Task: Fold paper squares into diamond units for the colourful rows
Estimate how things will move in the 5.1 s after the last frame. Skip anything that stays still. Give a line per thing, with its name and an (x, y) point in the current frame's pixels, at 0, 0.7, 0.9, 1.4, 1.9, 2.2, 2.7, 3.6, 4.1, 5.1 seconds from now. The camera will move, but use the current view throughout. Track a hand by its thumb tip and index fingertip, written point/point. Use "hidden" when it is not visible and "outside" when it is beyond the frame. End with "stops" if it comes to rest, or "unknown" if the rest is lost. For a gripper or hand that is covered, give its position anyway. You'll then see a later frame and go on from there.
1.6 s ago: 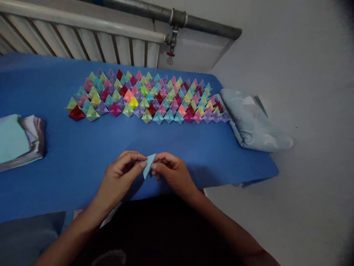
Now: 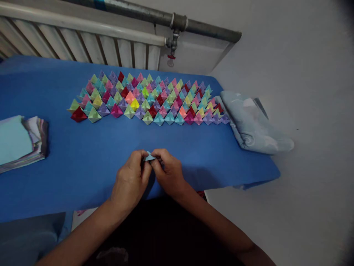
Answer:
light blue folded origami paper: (149, 157) (152, 160) (152, 161) (150, 164) (153, 167) (153, 170) (153, 170) (152, 165) (152, 136) (150, 140)
left hand: (146, 161)/(147, 155) (153, 162)/(148, 159) (152, 164)/(149, 162) (152, 168)/(145, 162) (155, 171)/(151, 182) (155, 174)/(149, 185) (155, 173)/(150, 183) (157, 169)/(151, 174) (153, 138)/(150, 139) (147, 140)/(147, 142)
right hand: (153, 158)/(148, 157) (158, 162)/(151, 160) (161, 163)/(154, 164) (154, 161)/(154, 159) (154, 159)/(155, 165) (153, 162)/(155, 171) (154, 165)/(155, 171) (155, 161)/(162, 171) (150, 122)/(154, 133) (146, 125)/(152, 134)

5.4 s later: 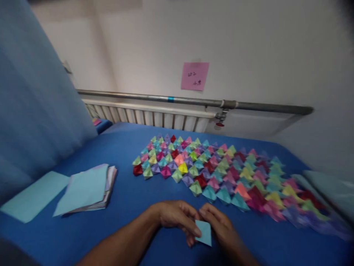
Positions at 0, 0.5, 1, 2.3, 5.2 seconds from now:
light blue folded origami paper: (204, 232) (204, 230) (204, 231) (203, 232) (200, 223)
left hand: (198, 236)/(197, 231) (198, 236)/(199, 230) (198, 237)/(199, 231) (209, 231)/(200, 232) (205, 234)/(192, 228)

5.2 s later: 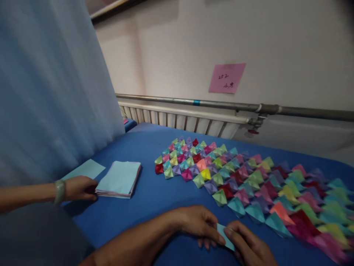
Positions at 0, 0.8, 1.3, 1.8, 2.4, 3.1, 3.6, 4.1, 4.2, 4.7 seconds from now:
light blue folded origami paper: (226, 236) (223, 231) (223, 228) (225, 233) (220, 239) (218, 240) (218, 236) (215, 232) (215, 236) outside
left hand: (232, 250)/(216, 239) (229, 233)/(218, 233) (230, 229)/(218, 231) (231, 233)/(220, 235) (230, 231)/(221, 233) (228, 231)/(220, 232) (228, 228)/(219, 227) (225, 226)/(216, 226) (225, 229)/(216, 227) outside

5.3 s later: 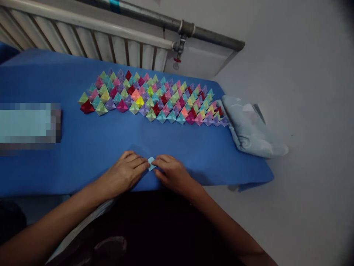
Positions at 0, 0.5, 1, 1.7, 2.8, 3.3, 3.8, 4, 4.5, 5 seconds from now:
left hand: (145, 169)/(151, 166) (146, 166)/(149, 165) (148, 164)/(148, 164) (150, 158)/(145, 163) (149, 158)/(141, 161) (150, 158)/(141, 160) (119, 131)/(127, 126) (146, 166)/(156, 160) (139, 170)/(152, 163) (147, 166)/(151, 163)
right hand: (155, 168)/(150, 165) (154, 167)/(151, 166) (155, 165)/(153, 165) (156, 161)/(155, 164) (158, 161)/(160, 162) (160, 165)/(150, 163) (161, 167)/(150, 164) (160, 167)/(151, 164) (162, 169)/(153, 164) (165, 169)/(153, 164)

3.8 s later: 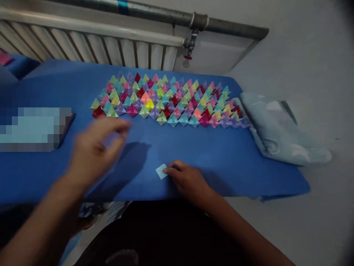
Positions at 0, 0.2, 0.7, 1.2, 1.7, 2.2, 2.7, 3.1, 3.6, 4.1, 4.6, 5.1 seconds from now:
light blue folded origami paper: (162, 171) (165, 167) (164, 170) (164, 171) (164, 171) (167, 163) (171, 166) (167, 166) (165, 173) (164, 170) stops
left hand: (130, 141)/(138, 134) (159, 175)/(169, 168) (151, 179)/(164, 170) (159, 175)/(163, 170) (162, 168)/(167, 168) (166, 164)/(164, 158) (170, 170)/(171, 161) (164, 165)/(163, 168) (160, 177)/(165, 174) (161, 173)/(160, 174) (163, 167)/(158, 172) (162, 166)/(157, 171)
right hand: (174, 174)/(161, 171) (173, 175)/(162, 171) (175, 178)/(164, 172) (178, 177)/(165, 172) (182, 173)/(173, 167) (173, 174)/(174, 167) (173, 170)/(179, 177) (169, 165)/(168, 168) (172, 176)/(168, 175) (170, 172)/(169, 174) (168, 168)/(170, 172) (168, 167)/(169, 170)

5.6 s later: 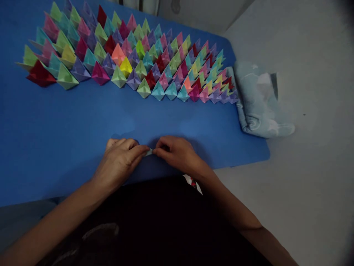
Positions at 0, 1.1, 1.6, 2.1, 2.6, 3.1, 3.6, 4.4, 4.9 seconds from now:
light blue folded origami paper: (149, 152) (145, 153) (146, 151) (147, 152) (148, 150) (150, 154) (150, 155) (148, 143) (146, 147)
left hand: (145, 151)/(148, 149) (143, 151)/(148, 148) (142, 152)/(146, 150) (142, 151)/(148, 149) (143, 156)/(145, 143) (143, 154)/(142, 151) (149, 154)/(147, 154) (150, 149)/(145, 141) (147, 148)/(141, 142)
right hand: (154, 149)/(157, 152) (149, 150)/(153, 153) (149, 152)/(153, 152) (154, 152)/(157, 153) (155, 155)/(155, 154) (161, 153)/(157, 155) (152, 153)/(150, 155) (156, 148)/(154, 151) (154, 150)/(153, 154)

